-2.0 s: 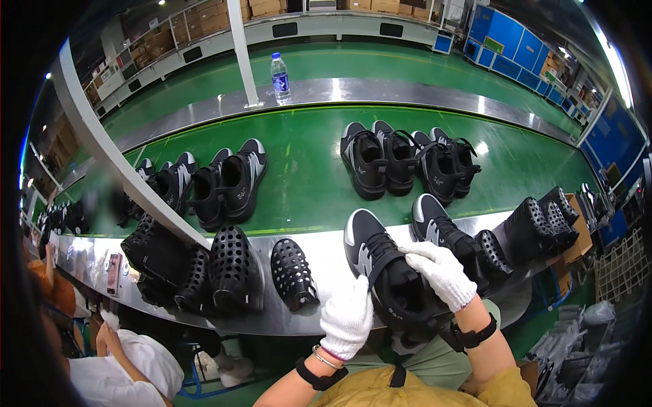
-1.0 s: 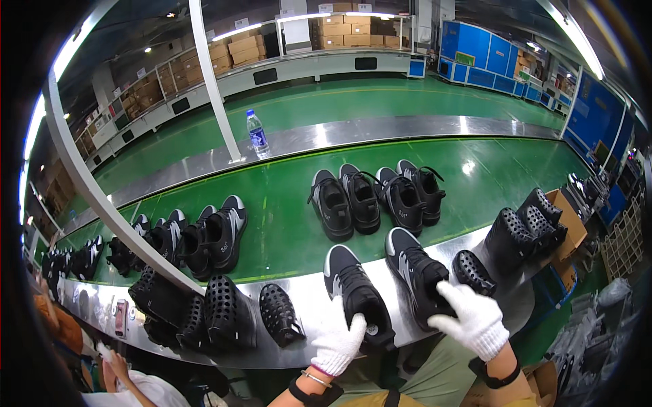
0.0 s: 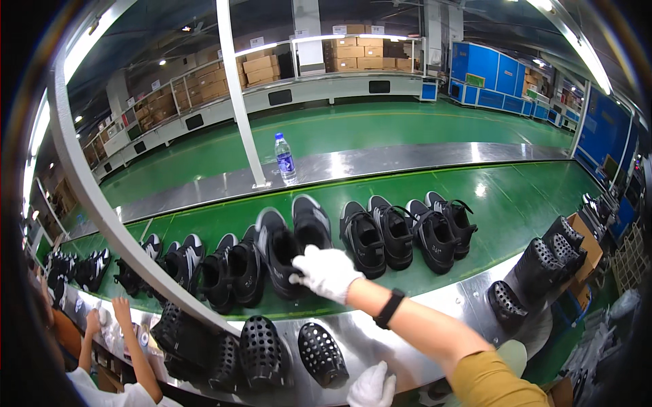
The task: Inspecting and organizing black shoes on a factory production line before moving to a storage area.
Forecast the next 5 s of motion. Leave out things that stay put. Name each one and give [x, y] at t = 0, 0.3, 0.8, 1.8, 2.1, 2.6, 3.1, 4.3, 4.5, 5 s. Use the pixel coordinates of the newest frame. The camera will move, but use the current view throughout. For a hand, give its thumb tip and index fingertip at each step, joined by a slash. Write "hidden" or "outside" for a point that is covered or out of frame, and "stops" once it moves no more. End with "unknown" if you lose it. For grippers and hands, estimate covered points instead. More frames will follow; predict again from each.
black and grey sneaker: [277, 252] [291, 269] stops
black and grey sneaker: [312, 232] [323, 256] stops
black and grey sneaker: [363, 239] [363, 239] [361, 241] [399, 327] [402, 325] [395, 309] stops
black and grey sneaker: [392, 233] [392, 233] [391, 229] [443, 325] [443, 325] [443, 325] [443, 325] [438, 315] [442, 312] [432, 326]
black perforated shoe insert: [507, 303] [507, 303] [507, 303] [511, 299] [500, 302] [465, 315] [449, 345] [442, 334] [443, 326] hidden
left hand: [392, 377]/[385, 366] [396, 382]/[390, 370] [395, 381]/[391, 371] [419, 369]/[411, 349] [416, 374]/[410, 357] [441, 342]/[416, 308] [461, 341]/[439, 308] [449, 318]/[448, 308] [459, 322]/[458, 312] [433, 339]/[440, 322]
right hand: [298, 282]/[304, 267] [344, 266]/[347, 243] [375, 256]/[387, 247] [520, 320]/[521, 309] [519, 315]/[514, 306] [503, 349]/[508, 338] [469, 371]/[487, 336] [453, 347]/[463, 317] [448, 338]/[456, 314] [455, 335]/[451, 323]

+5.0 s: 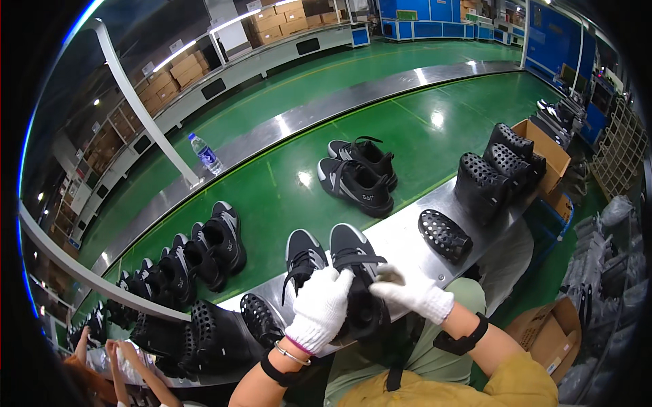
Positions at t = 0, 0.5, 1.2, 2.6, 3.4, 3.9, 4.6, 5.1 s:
black and grey sneaker: [305, 267] [305, 267] [305, 267] [305, 267] [308, 280] [316, 287] [317, 276] [306, 290]
black and grey sneaker: [357, 277] [357, 279] [353, 277] [357, 253] stops
black perforated shoe insert: [261, 319] [261, 319] [261, 319] [244, 329] [370, 328] [361, 327] hidden hidden
left hand: [348, 293]/[349, 274] [341, 299]/[348, 281] [341, 293]/[335, 279] [264, 364]/[231, 350] [312, 317]/[302, 293] [328, 299]/[324, 283] [343, 298]/[339, 291] [341, 320]/[322, 302]
right hand: [373, 285]/[375, 271] [387, 262]/[377, 257] [378, 329]/[381, 294] [289, 356]/[278, 350] [394, 342]/[394, 309] [383, 333]/[386, 303] [357, 287]/[362, 266] [344, 283]/[337, 275]

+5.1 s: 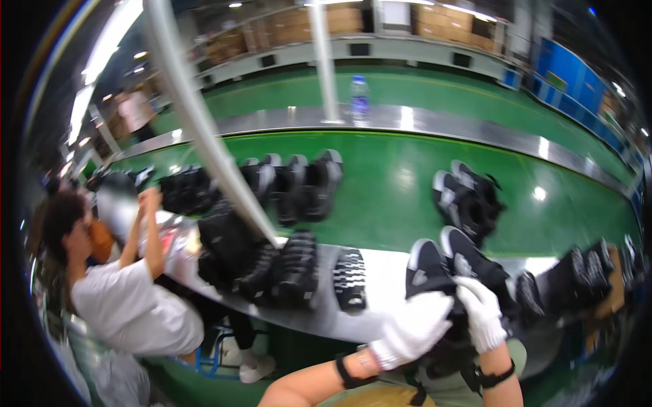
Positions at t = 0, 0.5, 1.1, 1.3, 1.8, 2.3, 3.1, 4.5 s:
black and grey sneaker: [429, 280] [437, 293] [437, 299] [435, 294] [414, 246] [381, 199] stops
black and grey sneaker: [474, 267] [474, 267] [474, 267] [474, 275] [442, 232] [414, 194] stops
black and grey sneaker: [459, 206] [459, 206] [459, 206] [459, 206] [459, 206] [440, 192] [452, 255] [469, 255]
black and grey sneaker: [479, 190] [479, 190] [479, 190] [479, 190] [479, 190] [470, 187] [494, 249] [516, 277]
black perforated shoe insert: [529, 296] [529, 296] [529, 296] [529, 296] [529, 296] [529, 296] [529, 296] [465, 299]
left hand: [443, 322]/[446, 298] [410, 320]/[414, 301] [415, 334]/[402, 306] [425, 321]/[408, 293] [403, 301]/[388, 276] [405, 323]/[398, 314] [408, 317]/[405, 297] [485, 301]/[484, 275]
right hand: [462, 291]/[457, 282] [457, 292]/[450, 284] [481, 319]/[485, 302] [494, 317]/[500, 298] [426, 283]/[433, 269] [445, 213]/[450, 202] [470, 277]/[479, 269] [484, 358]/[504, 321]

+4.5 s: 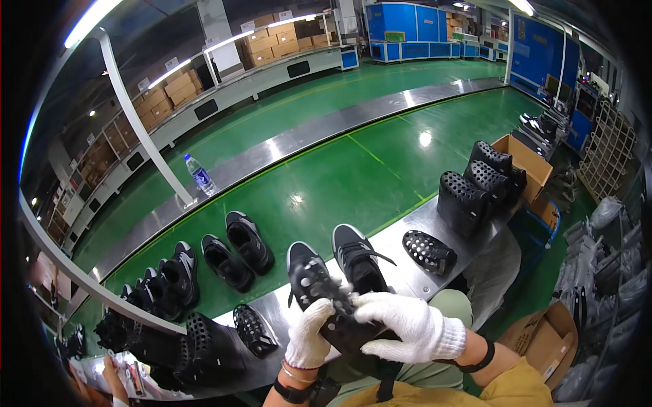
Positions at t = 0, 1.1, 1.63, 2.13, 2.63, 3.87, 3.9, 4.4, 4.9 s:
black and grey sneaker: [359, 260] [361, 280] [352, 276] [350, 274] [348, 273] [350, 282] [350, 283] [353, 259] [353, 259]
black perforated shoe insert: [331, 303] [394, 283] [366, 289] hidden hidden hidden hidden hidden hidden
left hand: [328, 304]/[329, 276] [354, 274]/[351, 267] [351, 276]/[352, 266] [349, 284]/[343, 270] [344, 283]/[341, 272] [343, 295]/[331, 285] [348, 296]/[334, 287] [282, 352]/[248, 340] [261, 361]/[248, 350]
right hand: [371, 348]/[362, 311] [399, 292]/[407, 270] [364, 298]/[380, 267] [355, 287]/[362, 271] [355, 276]/[356, 270] [367, 335]/[370, 303] [361, 340]/[366, 307] [326, 335]/[312, 321] [277, 351]/[266, 336]

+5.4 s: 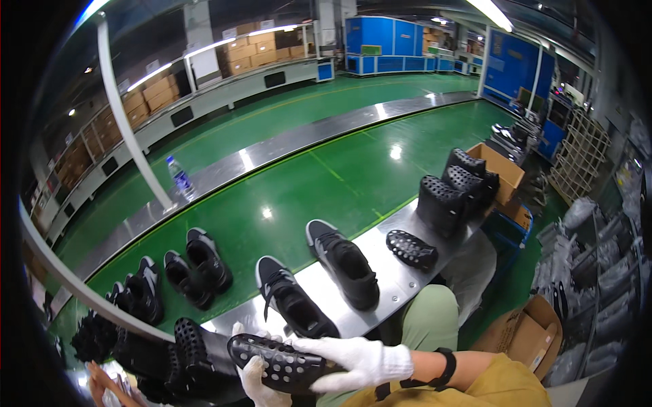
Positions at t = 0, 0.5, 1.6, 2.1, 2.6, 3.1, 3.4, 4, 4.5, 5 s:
black and grey sneaker: [293, 300] [288, 296] [288, 296] [301, 299] [306, 302] [308, 303] [307, 303] [298, 294] [229, 264] [219, 268]
black and grey sneaker: [343, 264] [343, 264] [343, 264] [343, 264] [343, 264] [343, 264] [338, 258] [323, 259] [242, 232] [237, 245]
black perforated shoe insert: [280, 363] [358, 318] [300, 310] hidden hidden hidden hidden hidden hidden hidden
left hand: [254, 359]/[248, 330] [300, 314]/[285, 294] [283, 296]/[284, 287] [302, 309]/[300, 293] [286, 327]/[270, 312] [301, 335]/[291, 319] [301, 329]/[279, 313] [283, 300]/[263, 282] [291, 342]/[277, 332] [328, 328]/[318, 320]
right hand: [317, 382]/[297, 344] [374, 327]/[372, 296] [295, 317]/[304, 290] [310, 306]/[314, 286] [312, 286]/[307, 282] [310, 290]/[306, 282] [354, 303]/[349, 273] [316, 329]/[317, 314] [257, 258]/[259, 255] [423, 279]/[427, 252]

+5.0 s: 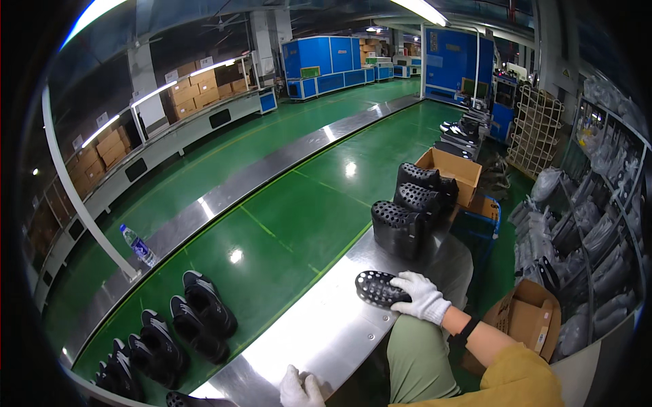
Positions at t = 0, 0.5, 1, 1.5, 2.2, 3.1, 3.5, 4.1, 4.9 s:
black perforated shoe insert: [383, 289] [403, 230] [394, 219] stops
left hand: [311, 379]/[299, 372] [320, 375]/[306, 366] [325, 377]/[314, 365] [312, 368]/[320, 363] outside/[331, 403] [276, 392]/[287, 387] [220, 354]/[225, 353] [257, 305]/[265, 311] [254, 332]/[266, 338]
right hand: [396, 308]/[394, 281] [418, 266]/[428, 238] [401, 250]/[408, 224] [319, 369]/[308, 343] [313, 405]/outside [268, 392]/[269, 394] [269, 346]/[262, 337] [279, 304]/[267, 302] [287, 330]/[276, 327]

